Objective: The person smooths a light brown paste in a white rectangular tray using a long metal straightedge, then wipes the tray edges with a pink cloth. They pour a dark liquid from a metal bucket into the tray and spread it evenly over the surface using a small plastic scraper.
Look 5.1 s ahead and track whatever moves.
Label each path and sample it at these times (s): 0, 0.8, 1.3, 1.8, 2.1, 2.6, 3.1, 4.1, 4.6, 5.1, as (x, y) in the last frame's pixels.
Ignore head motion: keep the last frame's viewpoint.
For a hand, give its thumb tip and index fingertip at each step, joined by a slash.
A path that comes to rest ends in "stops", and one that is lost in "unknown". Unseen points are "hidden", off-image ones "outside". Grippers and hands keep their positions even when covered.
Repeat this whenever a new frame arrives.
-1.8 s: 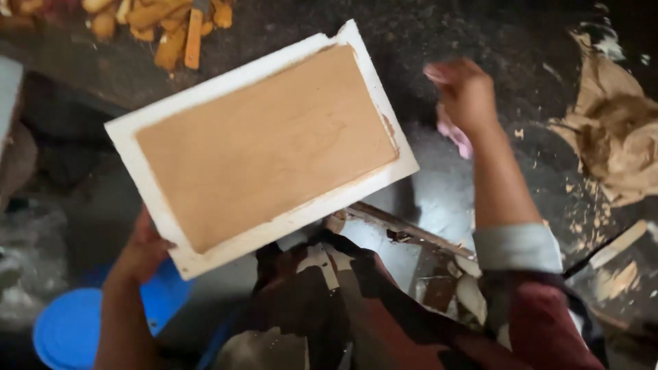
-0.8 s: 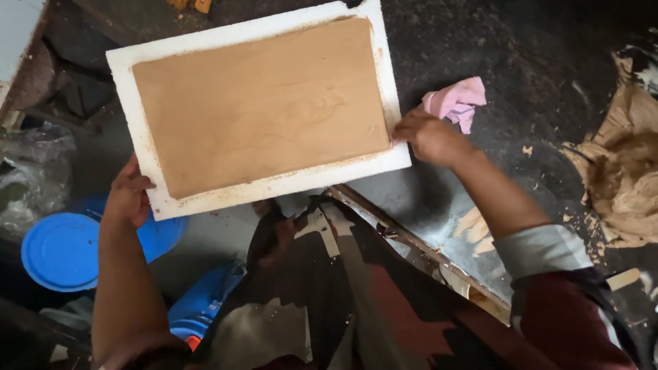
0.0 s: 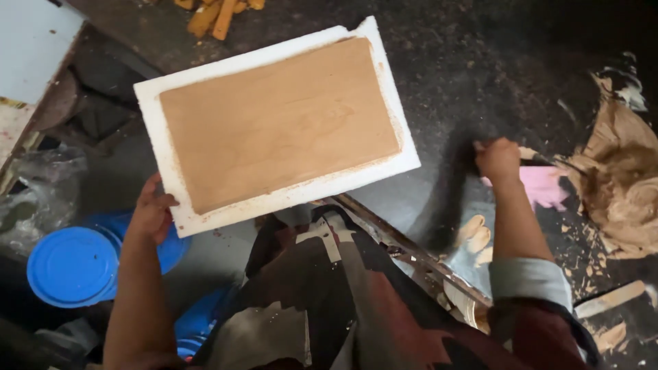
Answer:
white rectangular tray with light brown slab: (280, 125) outside stops
pink cloth: (539, 186) (333, 30) outside stops
white cabinet door with black handle: (33, 46) (33, 46) (33, 46) (33, 46) (33, 46) (33, 46) outside outside outside (39, 6)
left hand: (175, 204)/(167, 174) (232, 163)/(190, 130) (87, 117)/(92, 109) (13, 16)/outside outside outside outside outside outside outside
right hand: (480, 151)/(485, 147) outside outside outside outside outside outside outside outside outside

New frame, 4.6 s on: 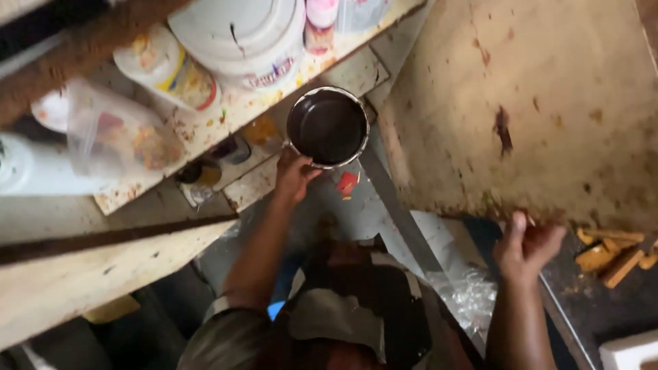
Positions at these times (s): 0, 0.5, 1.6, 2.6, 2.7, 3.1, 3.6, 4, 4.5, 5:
white rectangular tray with light brown slab: (632, 355) (632, 355) (632, 355) outside outside outside outside outside outside outside
small bucket of dark liquid: (328, 127) (404, 243) outside outside outside outside outside outside outside outside
white cabinet door with black handle: (519, 108) (627, 267) stops
left hand: (308, 159)/(302, 146) (372, 262)/(368, 251) outside (649, 342)/outside (653, 349)/outside (654, 350)/outside (652, 348)/outside (649, 347)/outside outside (633, 352)/(654, 334)
right hand: (521, 213)/(545, 199) (499, 251)/(503, 223) outside outside outside outside outside outside outside outside

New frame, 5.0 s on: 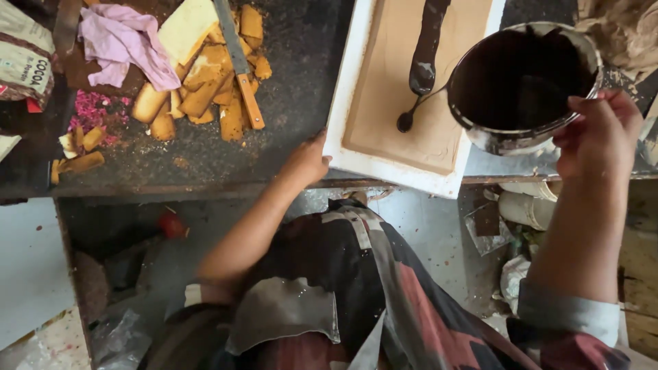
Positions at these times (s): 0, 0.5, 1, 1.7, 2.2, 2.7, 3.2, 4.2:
white rectangular tray with light brown slab: (416, 77) (404, 72) (398, 47) stops
small bucket of dark liquid: (525, 88) (533, 61) (228, 96) outside (52, 336) (51, 351) (81, 172) (87, 53)
white cabinet door with black handle: (33, 267) (33, 267) (33, 267) outside outside outside stops
left hand: (328, 159)/(325, 128) (316, 164)/(309, 137) (207, 247)/(206, 239) outside outside outside (38, 254)/(41, 249) (318, 159)/(305, 157)
right hand: (580, 102)/(594, 101) (594, 109)/(593, 125) (272, 146)/(260, 129) outside (80, 261)/(88, 257) (57, 240)/(20, 205) (197, 181)/(192, 150) (590, 12)/(603, 1)

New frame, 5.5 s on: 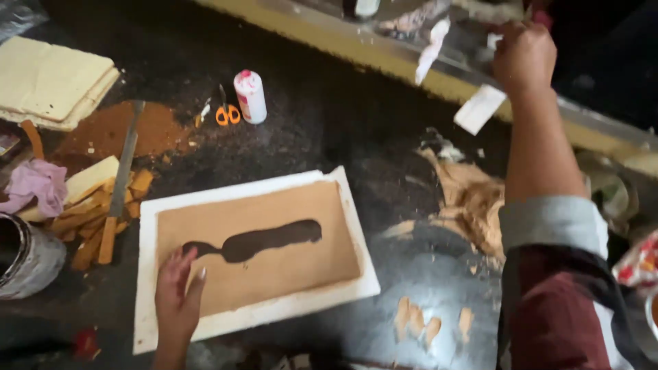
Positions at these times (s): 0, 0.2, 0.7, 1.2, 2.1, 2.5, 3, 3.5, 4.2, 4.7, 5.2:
small plastic card scraper: hidden hidden hidden hidden (305, 225) (169, 342) (328, 223) (298, 225) (223, 253) (196, 272) (217, 280)
left hand: (199, 273)/(189, 252) (192, 284)/(173, 268) (193, 288)/(173, 281) (175, 297)/(158, 290) (304, 282)/(278, 235) (105, 334)/(119, 284) (99, 324)/(105, 308) (105, 300)/(108, 282) (126, 301)/(131, 288) (129, 301)/(123, 300) (135, 306)/(127, 304)
right hand: (503, 44)/(503, 37) (498, 27)/(508, 24) (496, 17)/(506, 0) (503, 15)/(509, 14) (310, 241)/(309, 232) (207, 339)/(198, 334) (335, 231)/(334, 229) (304, 241)/(301, 233) (231, 260)/(228, 255) (210, 270)/(197, 264) (234, 279)/(215, 281)

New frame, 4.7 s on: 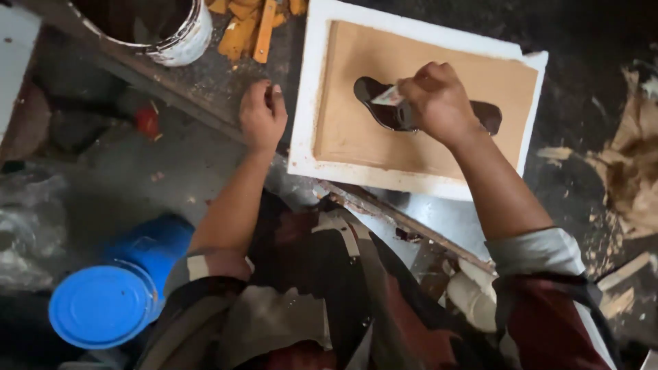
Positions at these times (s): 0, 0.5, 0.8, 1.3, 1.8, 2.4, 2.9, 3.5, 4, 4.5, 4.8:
small plastic card scraper: (389, 97) (398, 115) (493, 124) (525, 119) (380, 103) (358, 111) (445, 143) (532, 133) (536, 126) (513, 115) (453, 55)
left hand: (276, 89)/(269, 83) (284, 98)/(276, 92) (283, 97)/(275, 91) (277, 93)/(273, 85) (274, 84)/(272, 77) (259, 93)/(254, 84) (267, 106)/(256, 93) (277, 92)/(269, 81) (289, 96)/(279, 79) (288, 91)/(279, 71) (287, 89)/(278, 69)
right hand: (408, 102)/(397, 87) (419, 124)/(396, 115) (514, 135)/(490, 119) (536, 131)/(534, 126) (386, 127)/(384, 116) (382, 127)/(356, 110) (472, 155)/(446, 144) (539, 139)/(547, 128) (544, 124)/(544, 135) (512, 125)/(509, 124) (448, 72)/(447, 73)

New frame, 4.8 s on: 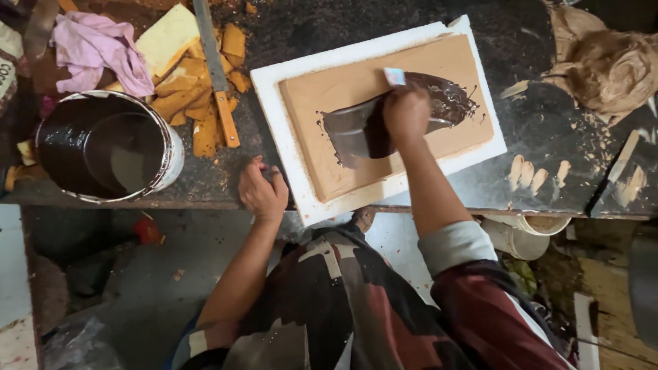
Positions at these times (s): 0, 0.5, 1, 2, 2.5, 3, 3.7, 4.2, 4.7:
small plastic card scraper: (395, 78) (367, 146) (356, 139) (480, 133) (439, 92) (463, 97) (381, 98) (367, 175) (344, 165)
left hand: (273, 168)/(260, 156) (273, 174)/(259, 161) (278, 184)/(265, 172) (285, 185)/(275, 172) (276, 178)/(270, 167) (274, 173)/(265, 160) (270, 174)/(262, 164) (269, 178)/(260, 167) (268, 184)/(256, 172)
right hand: (397, 93)/(396, 93) (388, 151)/(379, 139) (372, 137)/(352, 136) (497, 133)/(488, 123) (447, 104)/(444, 100) (473, 106)/(472, 108) (396, 110)/(386, 106) (387, 183)/(375, 175) (369, 164)/(346, 165)

